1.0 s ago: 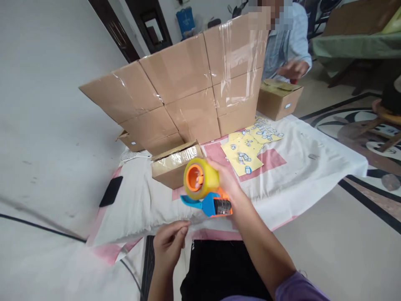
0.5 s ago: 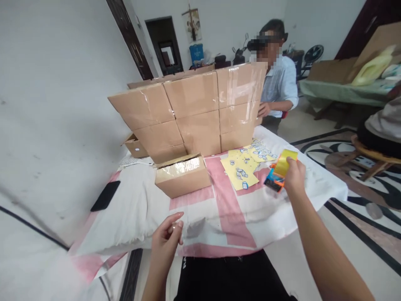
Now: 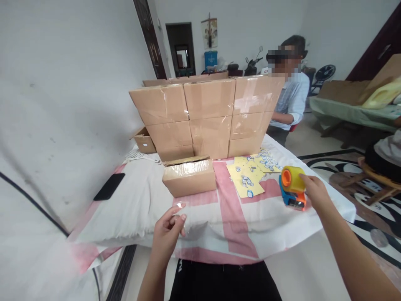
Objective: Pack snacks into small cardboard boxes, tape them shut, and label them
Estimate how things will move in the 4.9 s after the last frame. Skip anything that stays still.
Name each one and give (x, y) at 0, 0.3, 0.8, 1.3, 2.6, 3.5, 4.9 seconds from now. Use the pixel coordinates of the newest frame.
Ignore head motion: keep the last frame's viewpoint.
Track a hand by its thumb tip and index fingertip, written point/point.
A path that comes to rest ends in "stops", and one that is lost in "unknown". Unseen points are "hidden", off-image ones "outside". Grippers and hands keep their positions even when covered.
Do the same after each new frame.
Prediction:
strip of clear tape: (181, 207) (180, 211) (177, 215) (182, 208) (201, 166) (194, 165) (195, 168)
left hand: (185, 214)/(184, 207) (186, 213)/(186, 205) (181, 218)/(189, 205) (185, 210)/(192, 197) (191, 166)/(192, 168) (185, 168)/(189, 162) (182, 178)/(199, 174)

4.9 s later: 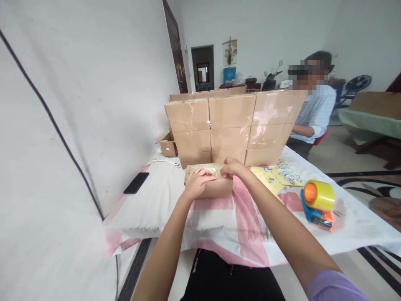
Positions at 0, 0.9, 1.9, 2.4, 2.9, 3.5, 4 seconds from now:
small blue-bordered white label: (267, 204) (267, 204) (267, 204) (267, 204) (267, 205) (259, 198) (254, 206)
left hand: (201, 181)/(217, 178) (217, 185)/(219, 181) (223, 191)/(224, 177) (223, 188)/(224, 181) (225, 190)/(224, 181) (241, 192)/(239, 188) (247, 201)/(249, 212)
right hand: (221, 173)/(223, 165) (215, 165)/(220, 165) (212, 166)/(219, 169) (248, 170)/(246, 169) (268, 203)/(267, 202) (263, 194)/(263, 199) (258, 205)/(256, 214)

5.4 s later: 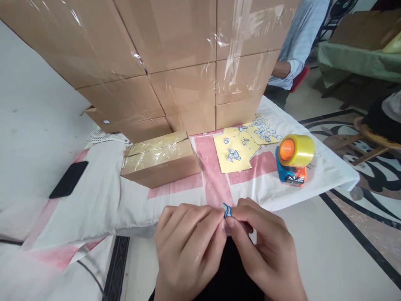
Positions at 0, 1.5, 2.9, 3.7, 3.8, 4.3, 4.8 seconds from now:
small blue-bordered white label: (227, 211) (234, 207) (236, 189) (225, 192) (226, 196) (223, 230) (223, 232)
left hand: (213, 217)/(224, 216) (224, 213)/(232, 209) (235, 164)/(228, 158) (226, 190)/(226, 200) (226, 193)/(226, 206) (213, 222)/(228, 216) (213, 222)/(228, 217)
right hand: (227, 222)/(227, 232) (233, 215)/(235, 229) (238, 188)/(237, 199) (226, 195)/(226, 196) (223, 198)/(225, 204) (219, 215)/(217, 218) (222, 219)/(219, 222)

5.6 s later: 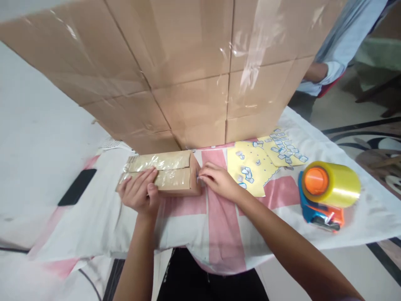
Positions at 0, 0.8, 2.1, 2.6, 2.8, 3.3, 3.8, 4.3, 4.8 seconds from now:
small blue-bordered white label: (198, 177) (199, 174) (198, 176) (198, 174) (197, 174) (198, 174) (196, 179) (198, 187) (198, 187)
left hand: (150, 184)/(158, 173) (149, 183)/(159, 172) (149, 185)/(158, 173) (149, 182)/(159, 173) (150, 180)/(159, 172) (151, 176)/(160, 172) (148, 174)/(157, 173) stops

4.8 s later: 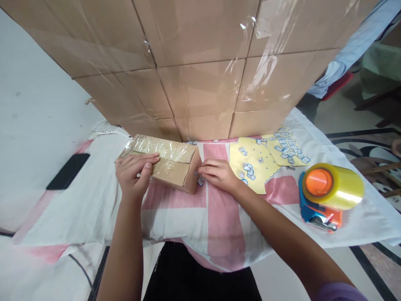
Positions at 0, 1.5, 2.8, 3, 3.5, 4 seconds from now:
small blue-bordered white label: (200, 180) (199, 173) (203, 180) (202, 178) (198, 173) (195, 166)
right hand: (201, 172)/(197, 174) (197, 174)/(200, 176) (204, 186)/(208, 184) (203, 183)/(203, 183) (195, 173)/(199, 171) (196, 174)/(189, 172)

